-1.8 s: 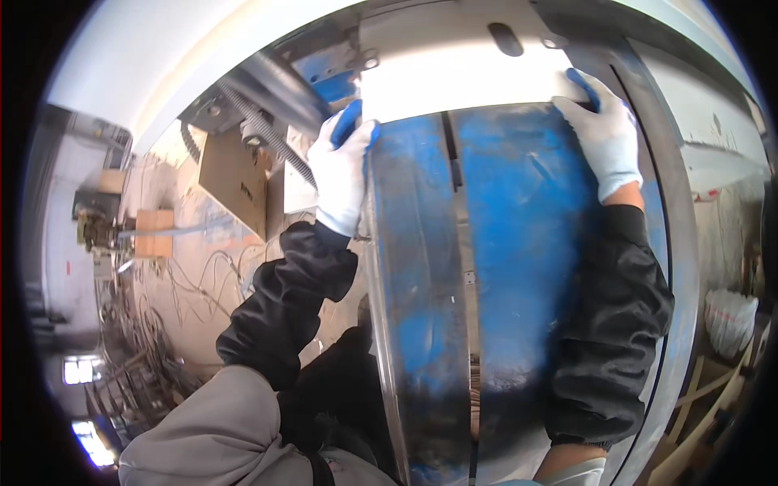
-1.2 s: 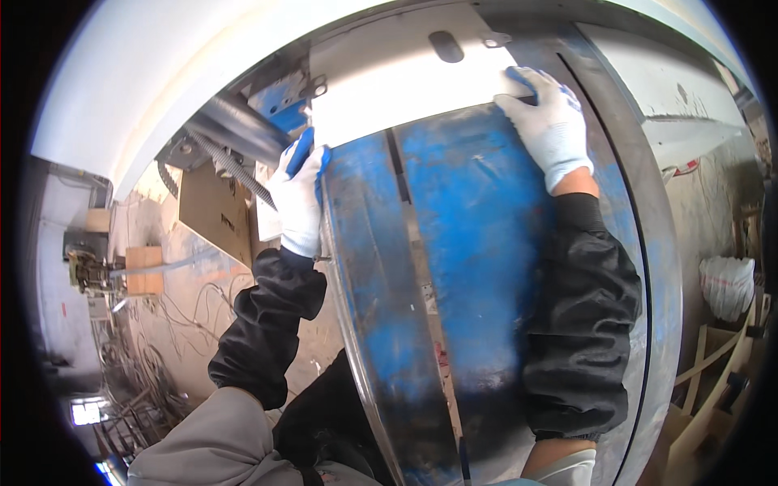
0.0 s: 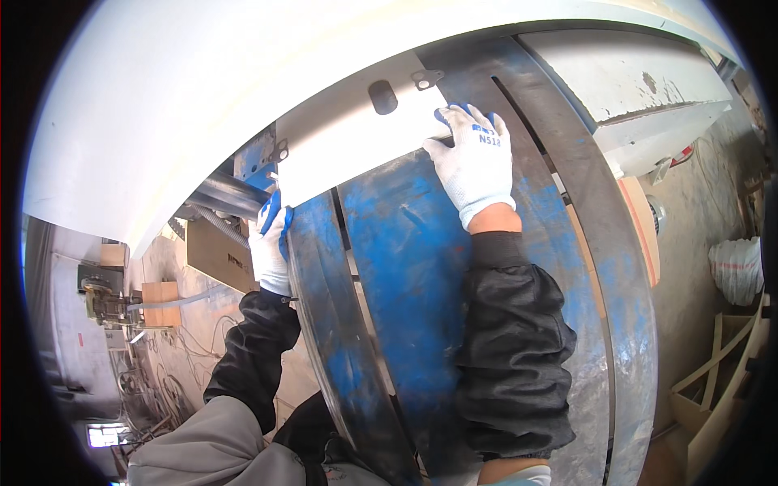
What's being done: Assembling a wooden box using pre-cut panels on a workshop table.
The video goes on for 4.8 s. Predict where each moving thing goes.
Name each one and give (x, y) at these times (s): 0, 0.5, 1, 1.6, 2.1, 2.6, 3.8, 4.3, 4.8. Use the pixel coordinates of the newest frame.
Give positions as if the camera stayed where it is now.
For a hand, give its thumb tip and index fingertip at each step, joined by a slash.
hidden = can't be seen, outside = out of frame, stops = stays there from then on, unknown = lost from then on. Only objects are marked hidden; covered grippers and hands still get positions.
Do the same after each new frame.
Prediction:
hinged plywood box panels with handle slots: (359, 128) (346, 128) (344, 135) (346, 133) (340, 132) (338, 135) (369, 138) (362, 143) (350, 150)
left hand: (282, 209)/(276, 194) (287, 207)/(281, 192) (290, 206)/(283, 192) (291, 206)/(283, 192) (298, 205)/(290, 191) (297, 204)/(290, 188) (287, 211)/(281, 196) stops
right hand: (429, 138)/(441, 112) (436, 135)/(448, 109) (439, 135)/(457, 104) (440, 136)/(459, 105) (447, 134)/(463, 105) (449, 132)/(462, 105) (410, 65)/(429, 47) (401, 61)/(409, 46) (467, 95)/(469, 66)

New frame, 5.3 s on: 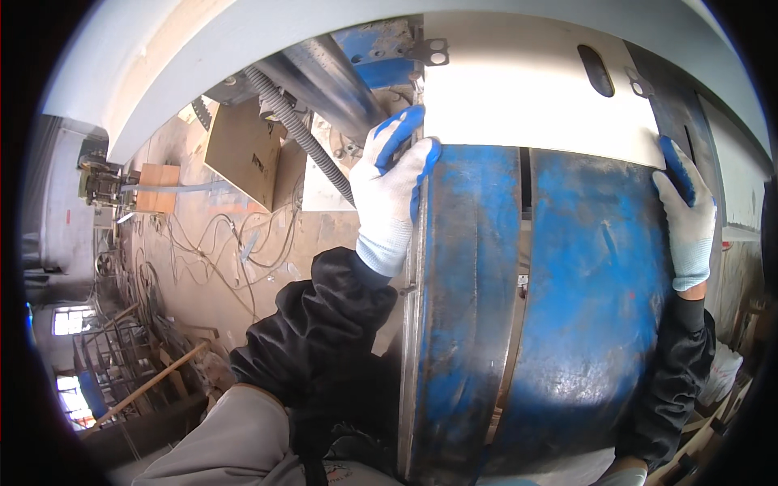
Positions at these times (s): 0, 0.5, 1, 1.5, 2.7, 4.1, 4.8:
hinged plywood box panels with handle slots: (541, 87) (531, 77) (542, 87) (541, 86) (562, 96) (520, 91) (520, 91)
left hand: (428, 144)/(416, 116) (438, 141)/(428, 116) (429, 140)/(417, 114) (426, 139)/(412, 112) (421, 136)/(412, 111) (428, 136)/(410, 104) (323, 368)/(329, 360)
right hand: (660, 176)/(670, 147) (668, 169)/(676, 148) (664, 169)/(672, 146) (666, 169)/(675, 145) (663, 170)/(670, 144) (682, 168)/(703, 133) (687, 189)/(704, 169)

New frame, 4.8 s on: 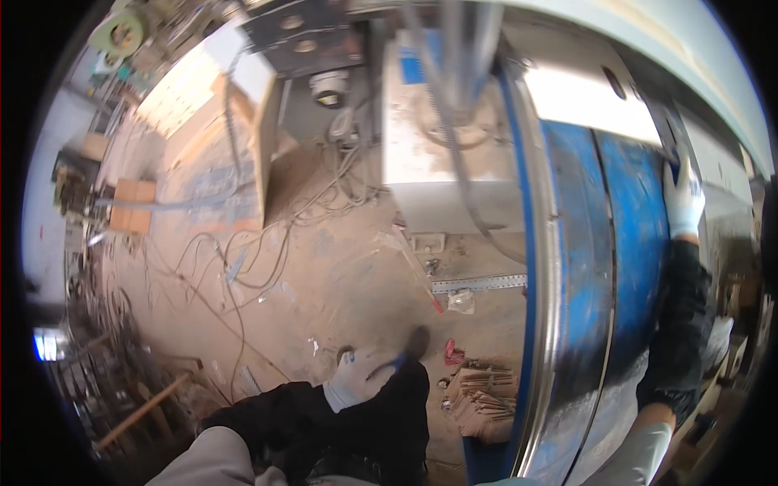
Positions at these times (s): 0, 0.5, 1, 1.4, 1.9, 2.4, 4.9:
left hand: (389, 368)/(395, 357) (231, 377)/(235, 379) (163, 284)/(165, 283) (141, 304)/(143, 308) (148, 218)/(149, 222) (193, 58)/(195, 60) outside
right hand: (670, 166)/(680, 150) (504, 291)/(528, 256) (321, 344)/(329, 340) (209, 199)/(218, 198) (188, 146)/(196, 145) (215, 99)/(222, 101) outside

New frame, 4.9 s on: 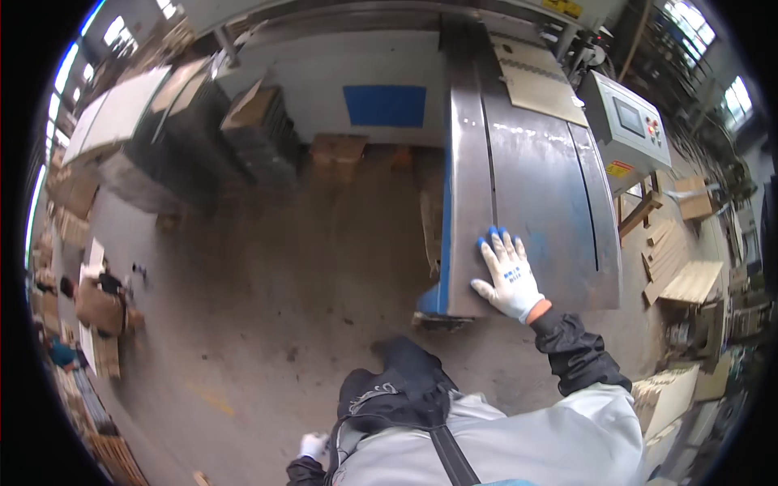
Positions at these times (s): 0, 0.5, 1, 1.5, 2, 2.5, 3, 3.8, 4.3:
left hand: (326, 434)/(326, 441) (267, 288)/(265, 290) (317, 276)/(320, 267) (331, 222)/(332, 217) (462, 49)/(463, 42) (489, 46)/(487, 39) (469, 62)/(472, 51) (463, 70)/(469, 64) (461, 70)/(467, 65)
right hand: (476, 283)/(487, 240) (496, 216)/(518, 188) (509, 212)/(545, 205) (493, 216)/(518, 197) (537, 156)/(568, 145) (530, 144)/(565, 144) (541, 137)/(566, 129) (528, 137)/(562, 131) (527, 138)/(561, 133)

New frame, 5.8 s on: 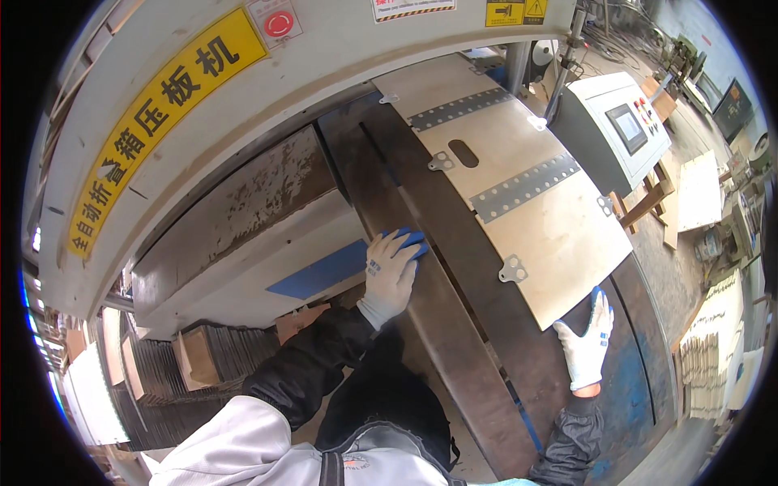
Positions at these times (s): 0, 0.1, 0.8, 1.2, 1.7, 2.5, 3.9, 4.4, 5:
hinged plywood box panels with handle slots: (501, 156) (501, 156) (505, 158) (508, 160) (504, 155) (495, 144) (499, 416) (483, 470) (484, 436)
right hand: (557, 325)/(599, 290) (557, 325)/(599, 290) (556, 324)/(599, 289) (555, 325)/(597, 289) (566, 305)/(597, 288) (586, 280)/(583, 267) outside outside (471, 479)/(496, 457)

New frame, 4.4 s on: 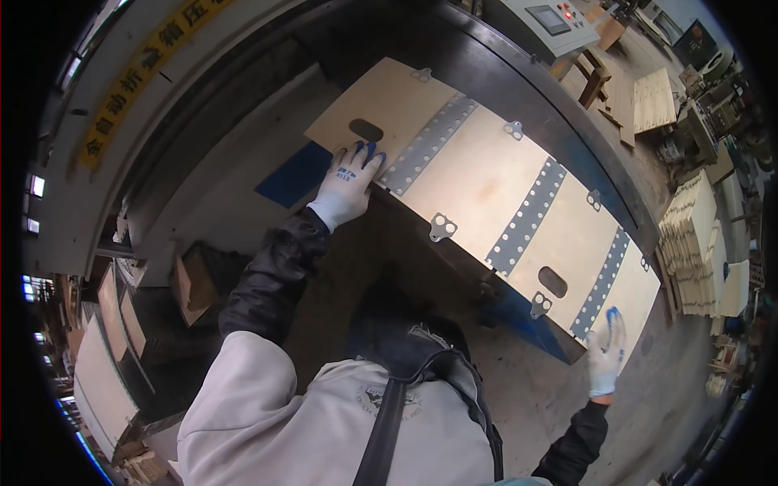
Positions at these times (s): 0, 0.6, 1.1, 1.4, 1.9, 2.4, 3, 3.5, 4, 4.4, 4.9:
hinged plywood box panels with handle slots: (486, 194) (484, 177) (493, 197) (498, 192) (535, 169) (515, 170) (495, 179) (483, 173) (483, 148) (501, 168) (536, 188)
left hand: (366, 182)/(378, 154) (330, 153)/(351, 125) (324, 137)/(337, 119) (308, 114)/(322, 97) (288, 5)/outside (346, 17)/(347, 10) (338, 68)/(328, 64) (330, 82)/(341, 80) (352, 52)/(368, 49) (437, 36)/(460, 51) (546, 161)/(538, 125)
right hand: (592, 335)/(612, 312) (484, 289)/(499, 248) (609, 371)/(627, 347) (627, 373)/(641, 355) (720, 336)/(724, 325) (710, 279)/(723, 273) (480, 205)/(504, 174) unknown

